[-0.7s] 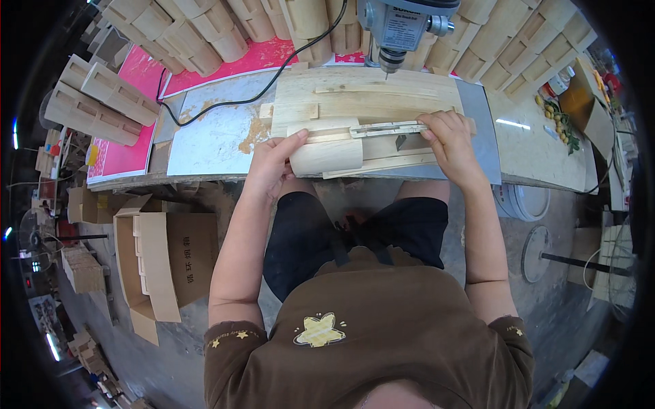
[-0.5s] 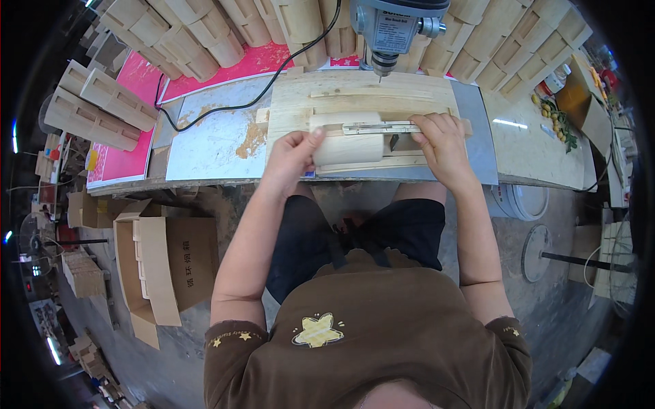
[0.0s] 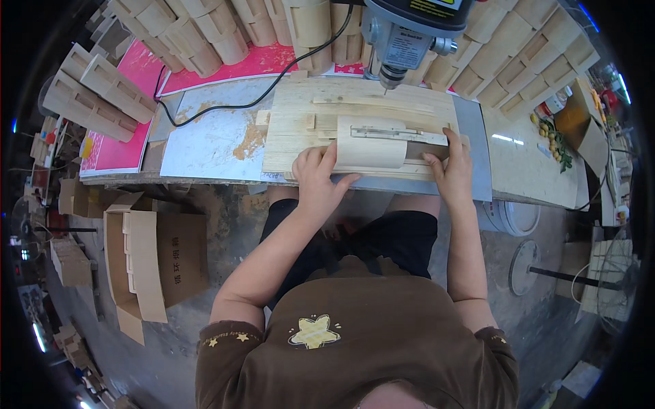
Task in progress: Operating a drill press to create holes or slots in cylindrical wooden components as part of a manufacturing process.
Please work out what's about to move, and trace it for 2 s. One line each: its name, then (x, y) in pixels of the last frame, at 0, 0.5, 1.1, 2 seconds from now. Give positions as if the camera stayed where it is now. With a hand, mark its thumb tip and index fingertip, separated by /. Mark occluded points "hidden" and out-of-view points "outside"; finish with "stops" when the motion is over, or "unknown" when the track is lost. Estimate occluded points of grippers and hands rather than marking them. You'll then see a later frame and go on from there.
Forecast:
slotted wooden cylinder: (372, 143) (366, 108) stops
wooden sliding jig with metal guide: (414, 150) (408, 116) stops
drill press feed lever: (450, 41) (450, 41) (476, 15) (465, 60)
left hand: (354, 176)/(338, 142) (346, 140)/(336, 107) stops
right hand: (425, 154)/(443, 128) (421, 121)/(439, 94) outside/(481, 1) (475, 71)/(472, 64)

